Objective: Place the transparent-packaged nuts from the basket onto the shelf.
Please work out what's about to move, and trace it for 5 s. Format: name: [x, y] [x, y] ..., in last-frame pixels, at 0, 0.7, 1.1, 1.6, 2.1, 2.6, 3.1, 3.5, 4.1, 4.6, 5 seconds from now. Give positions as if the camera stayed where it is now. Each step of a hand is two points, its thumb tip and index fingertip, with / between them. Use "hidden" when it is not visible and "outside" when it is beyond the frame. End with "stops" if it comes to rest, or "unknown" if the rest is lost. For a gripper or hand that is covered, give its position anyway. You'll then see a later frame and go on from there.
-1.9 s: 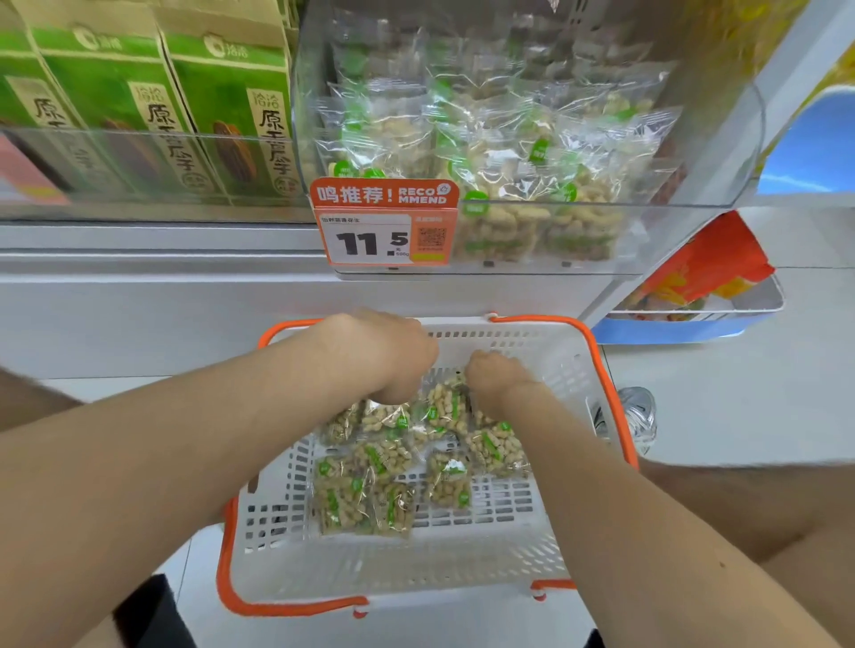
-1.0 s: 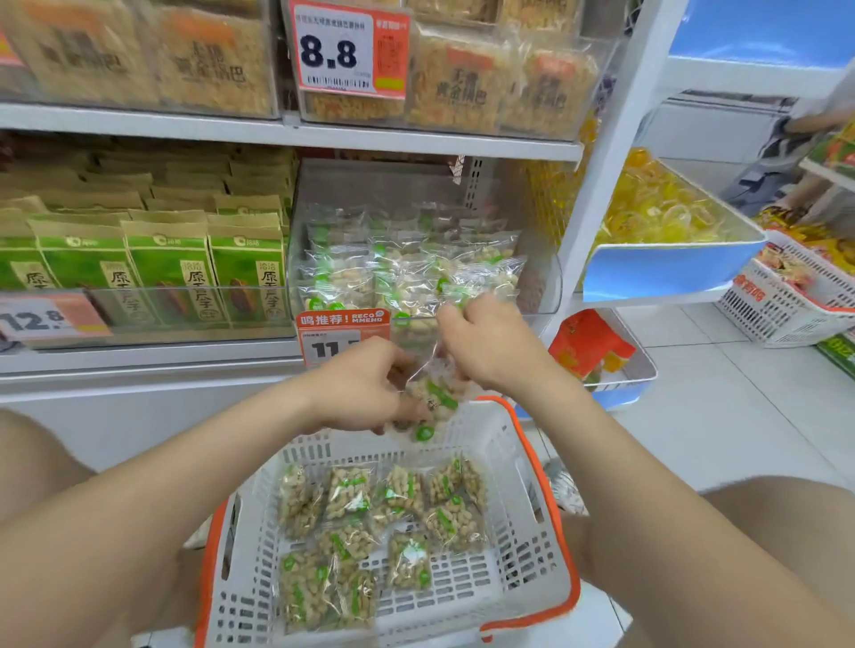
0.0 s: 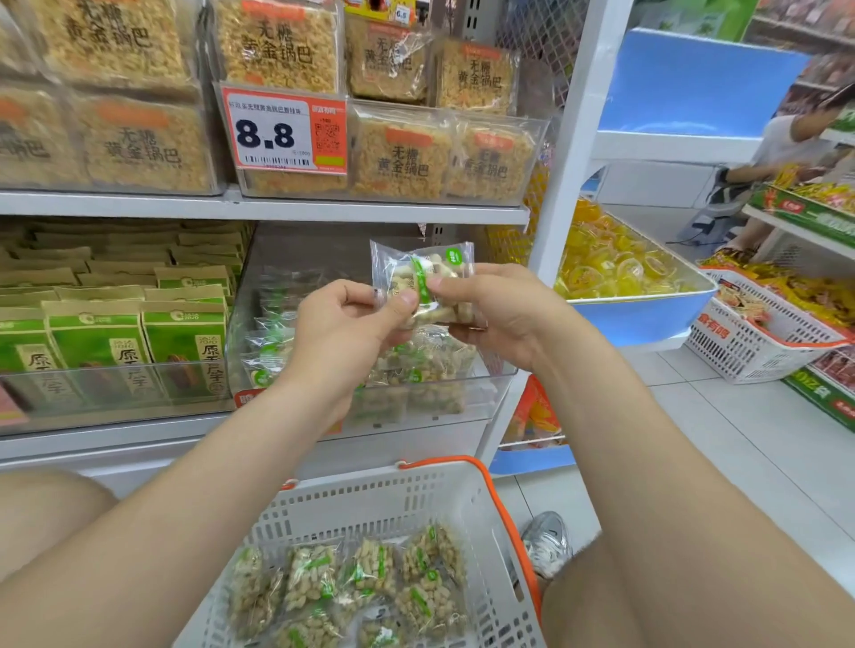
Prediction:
clear packet of nuts with green label: [425, 283] [466, 295] [467, 342] [458, 355] [466, 356] [464, 352] [468, 355] [468, 355] [468, 355] [468, 355] hidden
clear packet of nuts with green label: [419, 552] [419, 552] [419, 552] [419, 552] [419, 552] [419, 552] [419, 552] [419, 552] [419, 549] [412, 490] [416, 360]
left hand: [410, 294]/[385, 306] [449, 370]/[430, 341] [431, 361]/[418, 343] [424, 359]/[421, 354] [421, 357]/[423, 350] [426, 360]/[427, 343] [421, 471]/[400, 467] [376, 525]/[374, 522] [379, 545]/[381, 530] [402, 505]/[402, 473] [436, 367]/[412, 334]
right hand: [422, 284]/[441, 289] [498, 288]/[471, 262] [480, 323]/[449, 310] [474, 339]/[444, 337] [469, 340]/[453, 335] [470, 330]/[458, 312] [461, 492]/[465, 512] [459, 530]/[461, 537] [446, 525]/[449, 527] [424, 436]/[424, 457] [425, 332]/[421, 339]

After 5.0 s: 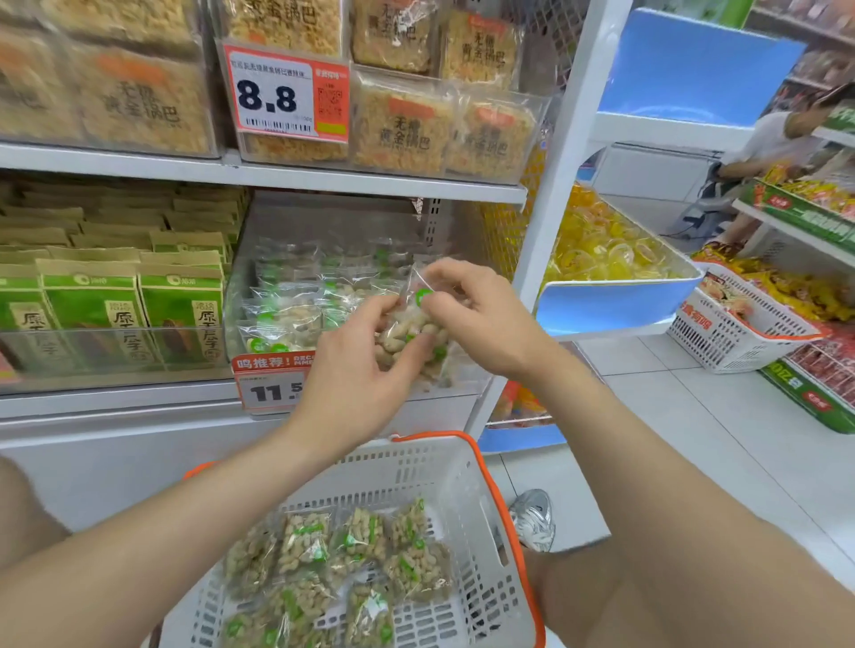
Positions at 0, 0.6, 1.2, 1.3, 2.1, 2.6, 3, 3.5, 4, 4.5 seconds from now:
clear packet of nuts with green label: [412, 331] [468, 276] [461, 319] [461, 321] [471, 329] stops
clear packet of nuts with green label: [418, 568] [418, 568] [418, 568] [418, 568] [418, 568] [418, 568] [418, 568] [411, 566] [402, 570] [321, 529]
left hand: [431, 336]/[409, 304] [439, 337]/[435, 315] [433, 331]/[426, 334] [431, 329]/[427, 332] [429, 323]/[430, 327] [407, 340]/[405, 336] [347, 487]/[331, 487] [306, 519]/[303, 530] [311, 520]/[307, 530] [347, 471]/[310, 483]
right hand: [422, 301]/[417, 309] [475, 264]/[465, 243] [453, 326]/[444, 300] [458, 336]/[449, 310] [464, 338]/[456, 318] [481, 320]/[452, 311] [407, 475]/[396, 477] [421, 539]/[432, 539] [406, 582]/[418, 563] [329, 547]/[356, 506]

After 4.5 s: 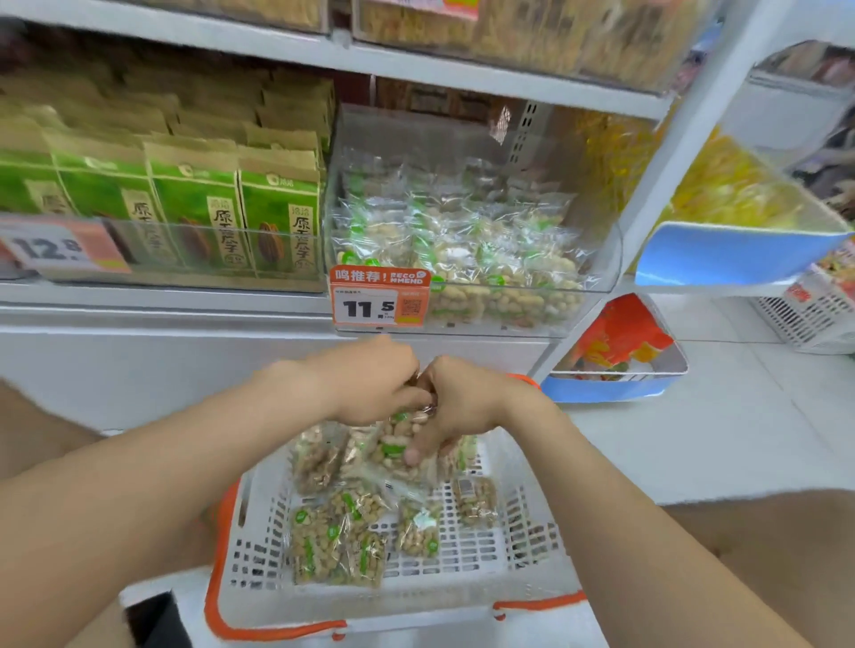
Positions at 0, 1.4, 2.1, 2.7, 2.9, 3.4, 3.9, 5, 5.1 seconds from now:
clear packet of nuts with green label: [402, 445] [394, 124] [398, 118] [366, 127] stops
clear packet of nuts with green label: [358, 445] [358, 445] [358, 445] [358, 445] [358, 445] [358, 445] [358, 445] [316, 442] [308, 448]
left hand: [431, 395]/[393, 401] [394, 287]/[390, 274] [398, 277]/[360, 210] [395, 277]/[363, 227] [394, 279]/[359, 231] [355, 230]/[318, 194] [284, 431]/[275, 421] [237, 417]/[270, 417] [256, 440]/[279, 411]
right hand: [411, 463]/[436, 429] [431, 143]/[435, 134] [413, 133]/[419, 130] [397, 150]/[413, 111] [391, 159]/[417, 108] [371, 178]/[360, 172] [330, 434]/[339, 444] [320, 447]/[304, 432] [307, 435]/[302, 421]

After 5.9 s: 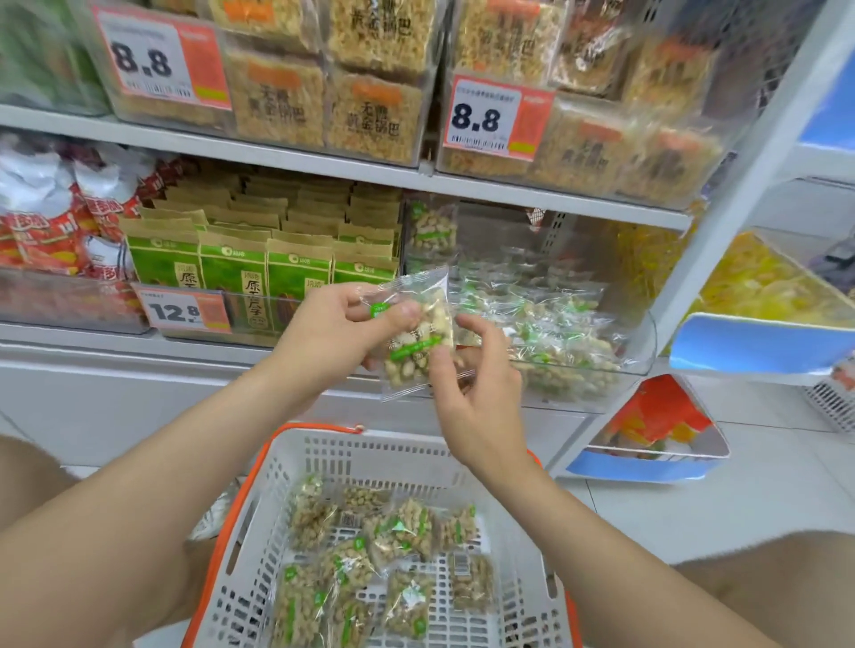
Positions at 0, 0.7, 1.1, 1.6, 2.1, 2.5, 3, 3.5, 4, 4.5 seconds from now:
clear packet of nuts with green label: [414, 334] [457, 236] [435, 226] stops
clear packet of nuts with green label: [310, 513] [310, 513] [310, 513] [310, 513] [310, 513] [310, 513] [289, 509] [300, 511] [312, 449] [373, 328]
left hand: [418, 307]/[414, 308] [418, 315]/[407, 293] [414, 321]/[403, 299] [412, 320]/[402, 303] [369, 332]/[352, 323] [281, 423]/[303, 415] [265, 432]/[291, 426] [259, 432]/[286, 432] [308, 481]/[317, 439] [402, 336]/[386, 316]
right hand: [438, 346]/[449, 324] [484, 240]/[487, 241] [454, 244]/[458, 229] [455, 250]/[492, 234] [401, 318]/[393, 327] [332, 467]/[337, 471] [302, 525]/[277, 505] [335, 497]/[322, 500] [330, 436]/[319, 435] [388, 295]/[390, 310]

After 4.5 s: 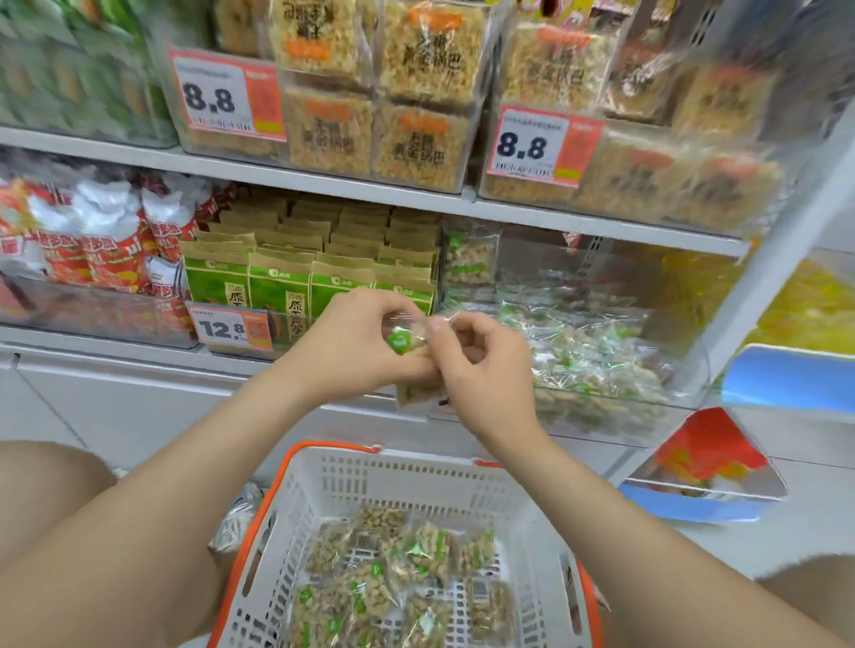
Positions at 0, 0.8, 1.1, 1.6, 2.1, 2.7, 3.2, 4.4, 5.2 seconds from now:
clear packet of nuts with green label: [414, 353] [480, 276] [506, 254] [472, 266] stops
clear packet of nuts with green label: [314, 619] [314, 619] [314, 619] [314, 619] [314, 619] [314, 619] [314, 619] [381, 581] [471, 339]
left hand: [444, 363]/[428, 341] [474, 284]/[445, 246] [451, 337]/[451, 283] [452, 340]/[445, 307] [454, 343]/[447, 310] [400, 334]/[379, 345] [329, 581]/[338, 586] [387, 546]/[386, 555] [439, 308]/[435, 283]
right hand: [431, 322]/[431, 336] [487, 246]/[501, 270] [520, 262]/[528, 260] [487, 269]/[492, 259] [481, 272]/[503, 278] [437, 357]/[434, 371] [413, 550]/[417, 556] [451, 520]/[451, 530] [481, 324]/[493, 340]

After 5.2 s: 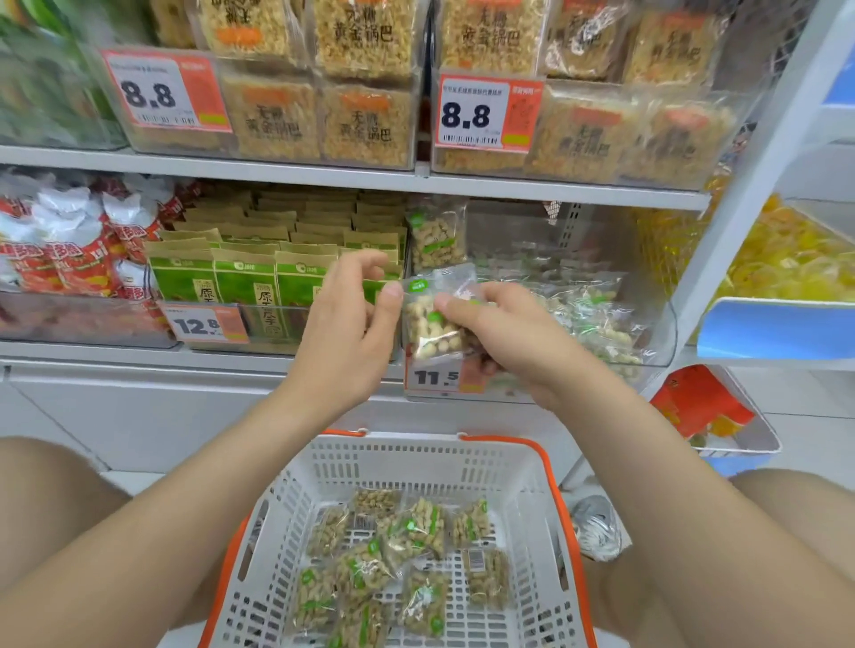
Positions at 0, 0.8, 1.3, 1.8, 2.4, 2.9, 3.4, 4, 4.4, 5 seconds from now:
clear packet of nuts with green label: [438, 315] [448, 242] [441, 246] stops
clear packet of nuts with green label: [362, 568] [362, 568] [362, 568] [362, 568] [376, 574] [374, 593] [397, 560] [456, 396] [517, 259] [504, 220]
left hand: [391, 285]/[387, 261] [415, 328]/[405, 324] [412, 327]/[423, 288] [381, 416]/[365, 422] [346, 563]/[379, 544] [358, 573]/[390, 561] [396, 523]/[402, 530] [440, 341]/[446, 357] [446, 262]/[447, 243] [457, 289]/[445, 272]
right hand: [435, 297]/[451, 313] [472, 245]/[481, 233] [455, 248]/[463, 276] [404, 373]/[403, 389] [448, 507]/[449, 516] [452, 509]/[451, 517] [466, 484]/[461, 493] [471, 381]/[479, 382] [512, 250]/[532, 263] [516, 219]/[521, 220]

